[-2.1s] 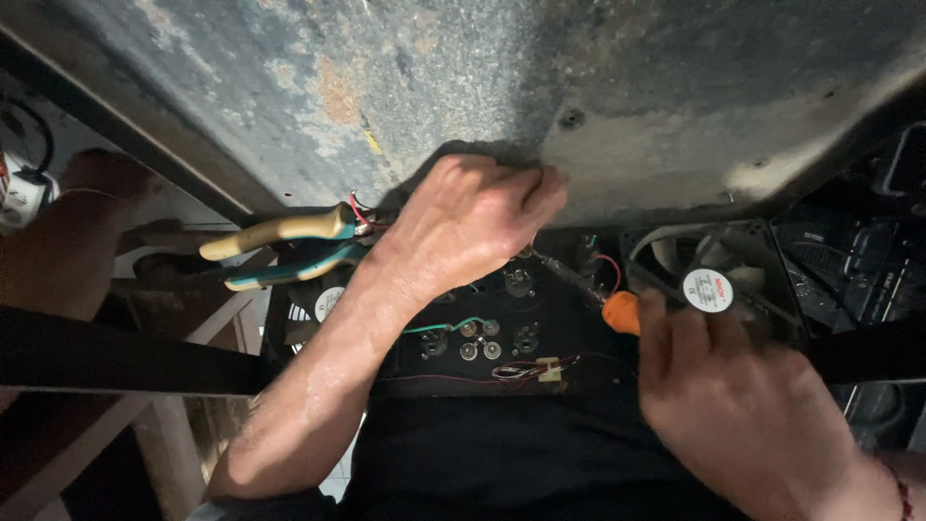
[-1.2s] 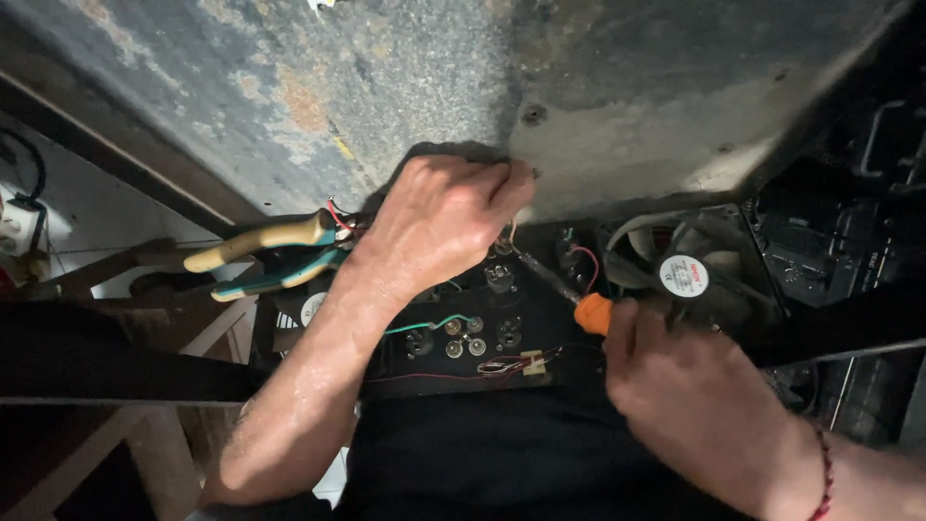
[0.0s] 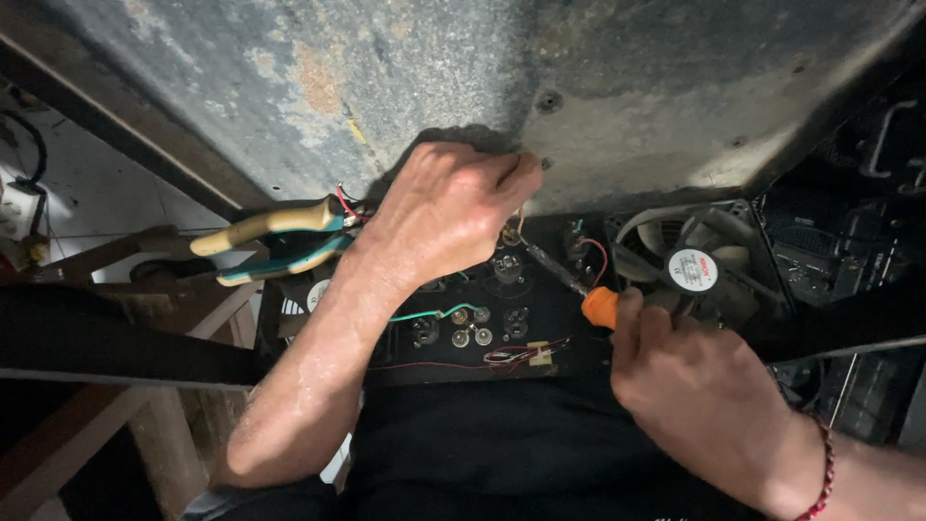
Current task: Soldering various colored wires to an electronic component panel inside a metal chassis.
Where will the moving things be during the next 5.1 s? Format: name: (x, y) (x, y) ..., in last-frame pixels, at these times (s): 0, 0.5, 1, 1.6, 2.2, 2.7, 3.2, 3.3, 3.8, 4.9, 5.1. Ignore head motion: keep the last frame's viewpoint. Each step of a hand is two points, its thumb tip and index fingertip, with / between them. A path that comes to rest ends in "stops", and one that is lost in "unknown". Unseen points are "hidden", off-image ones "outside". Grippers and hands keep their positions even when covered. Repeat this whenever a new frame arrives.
left hand: (495, 177)/(518, 179) (512, 178)/(525, 176) (498, 200)/(511, 196) (504, 192)/(516, 197) (474, 219)/(502, 219) (518, 176)/(518, 202) (534, 188)/(527, 210) (528, 183)/(522, 210) (473, 206)/(503, 198) (520, 183)/(521, 189) (518, 179)/(520, 189)
right hand: (639, 328)/(637, 299) (651, 337)/(636, 294) (659, 338)/(644, 327) (645, 334)/(644, 330) (658, 338)/(637, 310) (652, 331)/(632, 292) (631, 331)/(639, 319) (648, 335)/(630, 296) (650, 342)/(651, 299) (647, 323)/(625, 292) (656, 323)/(624, 297)

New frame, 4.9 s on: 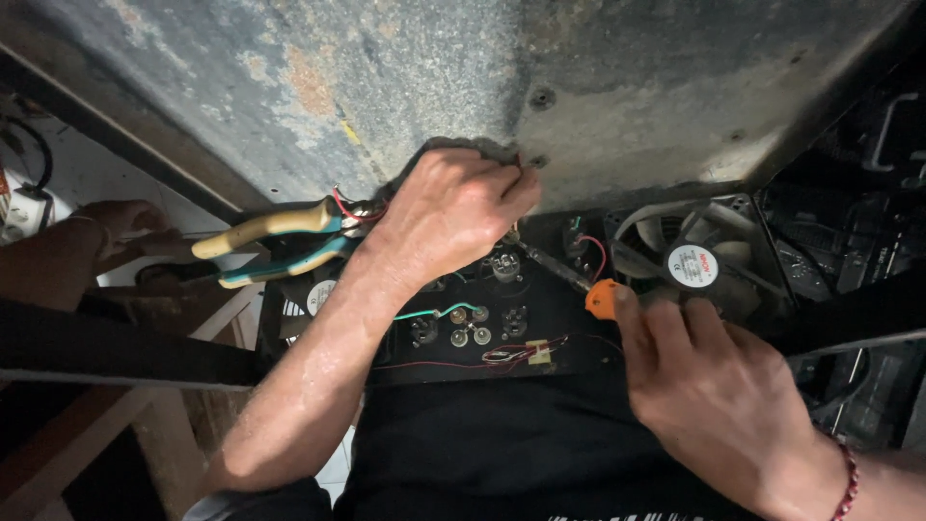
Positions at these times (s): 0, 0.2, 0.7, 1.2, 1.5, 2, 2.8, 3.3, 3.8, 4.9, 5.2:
left hand: (519, 181)/(519, 186) (517, 176)/(519, 187) (514, 173)/(514, 189) (511, 178)/(518, 185) (510, 185)/(519, 187) (495, 190)/(511, 189) (486, 193)/(505, 203) (488, 199)/(500, 198) (483, 195)/(502, 191) (478, 197)/(502, 194) (501, 186)/(505, 199)
right hand: (649, 319)/(626, 289) (657, 319)/(625, 294) (620, 317)/(628, 291) (620, 294)/(643, 344) (630, 289)/(648, 332) (617, 287)/(642, 351) (632, 292)/(648, 325) (643, 315)/(637, 290) (646, 326)/(637, 290) (648, 321)/(632, 288) (655, 341)/(635, 292)

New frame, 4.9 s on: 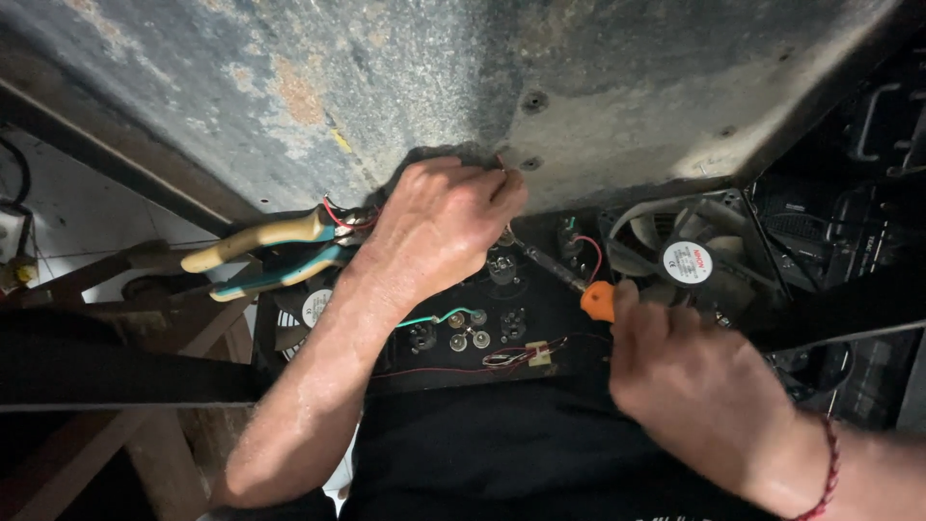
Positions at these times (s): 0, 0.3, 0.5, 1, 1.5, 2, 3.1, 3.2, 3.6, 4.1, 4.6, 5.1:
orange-handled soldering iron: (599, 301) (602, 301) (599, 304) (601, 299) (599, 299) (610, 307) (571, 278) (567, 280) (545, 296) (534, 300) (534, 270) (509, 292)
bundle of thin colored wires: (509, 227) (512, 230) (513, 229) (511, 227) (514, 227) (513, 226) (477, 195) (477, 197) (476, 201) (472, 202) (464, 204) (466, 218)
left hand: (470, 203)/(495, 199) (493, 191)/(498, 204) (481, 200)/(499, 203) (474, 204)/(497, 204) (489, 206)/(506, 202) (476, 212)/(496, 210) (441, 225)/(459, 187) (431, 226)/(461, 188) (420, 240)/(466, 194) (420, 239)/(462, 196) (410, 247)/(452, 194) (431, 247)/(467, 192)
right hand: (644, 321)/(627, 288) (652, 339)/(631, 291) (643, 334)/(629, 300) (649, 332)/(636, 301) (649, 331)/(635, 313) (646, 335)/(651, 324) (609, 279)/(608, 275) (608, 278)/(601, 275) (566, 283)/(592, 308) (546, 282)/(586, 342) (560, 255)/(606, 312) (503, 284)/(572, 330)

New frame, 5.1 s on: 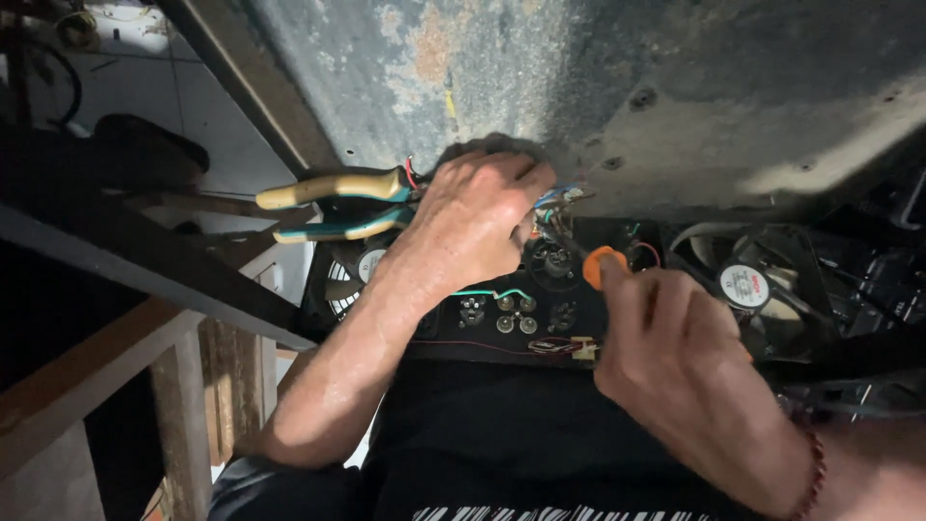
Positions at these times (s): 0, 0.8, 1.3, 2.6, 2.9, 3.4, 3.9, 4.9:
orange-handled soldering iron: (602, 266) (611, 277) (616, 246) hidden hidden (609, 234) (623, 266) (599, 299)
bundle of thin colored wires: (554, 197) (560, 188) (555, 192) (542, 198) (550, 184) (552, 197) (520, 201) (527, 193)
left hand: (512, 219)/(562, 172) (507, 213)/(556, 177) (512, 210)/(558, 180) (504, 192)/(510, 206) (520, 193)/(533, 187) (523, 192)/(540, 176) (510, 224)/(531, 176) (509, 203)/(533, 175)
right hand: (598, 258)/(660, 312) (625, 261)/(680, 319) (693, 287)/(686, 321) (624, 230)/(641, 242) (618, 252)/(627, 282) (690, 261)/(685, 293) (697, 284)/(678, 253) (654, 333)/(641, 313)

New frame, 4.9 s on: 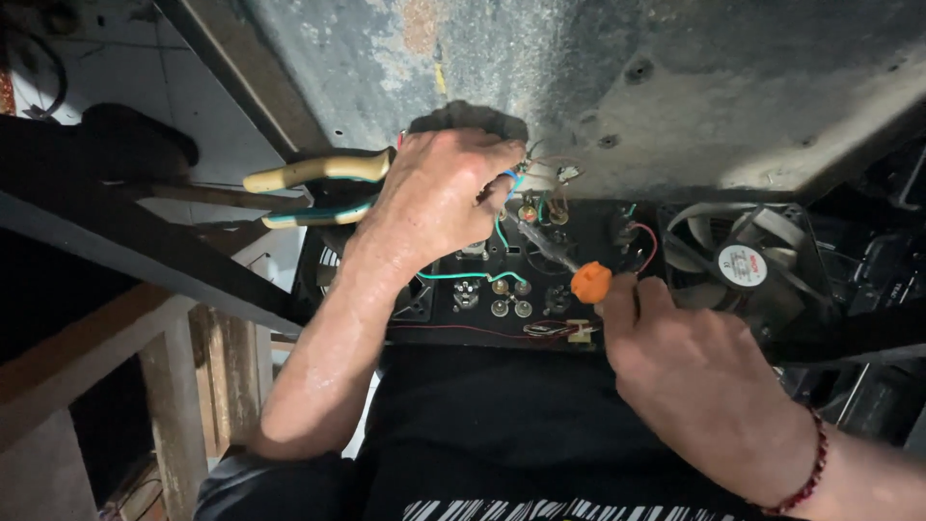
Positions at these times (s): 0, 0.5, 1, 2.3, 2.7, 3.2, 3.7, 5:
left hand: (499, 186)/(523, 157) (483, 193)/(509, 161) (482, 190)/(494, 177) (478, 185)/(502, 174) (479, 196)/(493, 182) (480, 192)/(493, 178) (488, 194)/(515, 170) (491, 195)/(510, 180)
right hand: (646, 316)/(633, 296) (637, 316)/(626, 294) (641, 317)/(628, 300) (626, 317)/(619, 286) (624, 318)/(617, 291) stops

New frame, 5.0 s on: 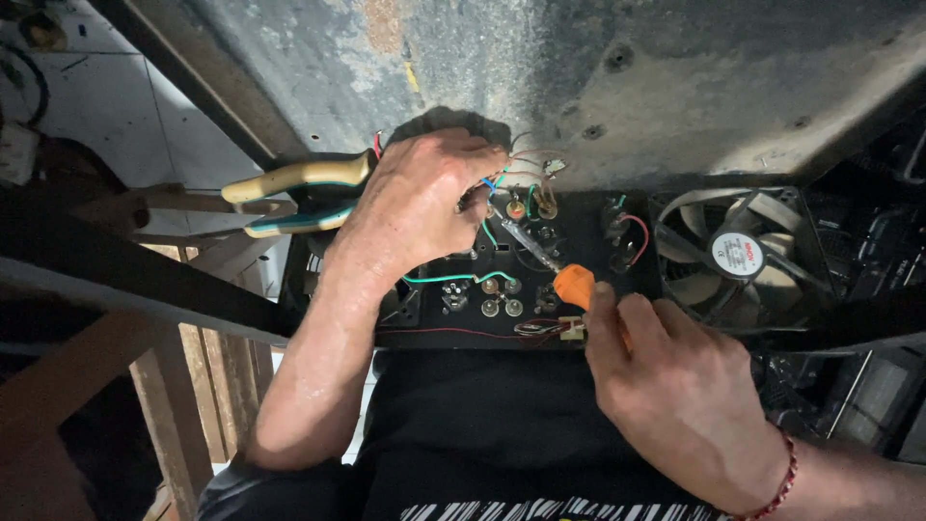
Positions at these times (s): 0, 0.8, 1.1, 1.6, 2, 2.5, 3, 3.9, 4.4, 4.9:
orange-handled soldering iron: (574, 285) (576, 285) (575, 286) (565, 291) (565, 284) (565, 288) (589, 304) (578, 257) (629, 273) (636, 273)
bundle of thin colored wires: (498, 177) (496, 178) (495, 178) (494, 182) (494, 182) (492, 183) (479, 172) (486, 158) (533, 168) (509, 166)
left hand: (474, 195)/(492, 179) (474, 198)/(502, 169) (474, 197)/(502, 170) (475, 198)/(485, 184) (478, 201)/(495, 179) (484, 205)/(501, 176) (378, 141)/(430, 104) (402, 184)/(452, 141) (478, 171)/(524, 139) (445, 167)/(503, 117)
right hand: (616, 311)/(603, 293) (615, 309)/(605, 292) (614, 306)/(607, 294) (591, 315)/(593, 319) (609, 311)/(600, 306) (603, 313)/(599, 328) (640, 342)/(631, 352) (627, 285)/(630, 275) (663, 315)/(661, 267) (669, 310)/(671, 265)

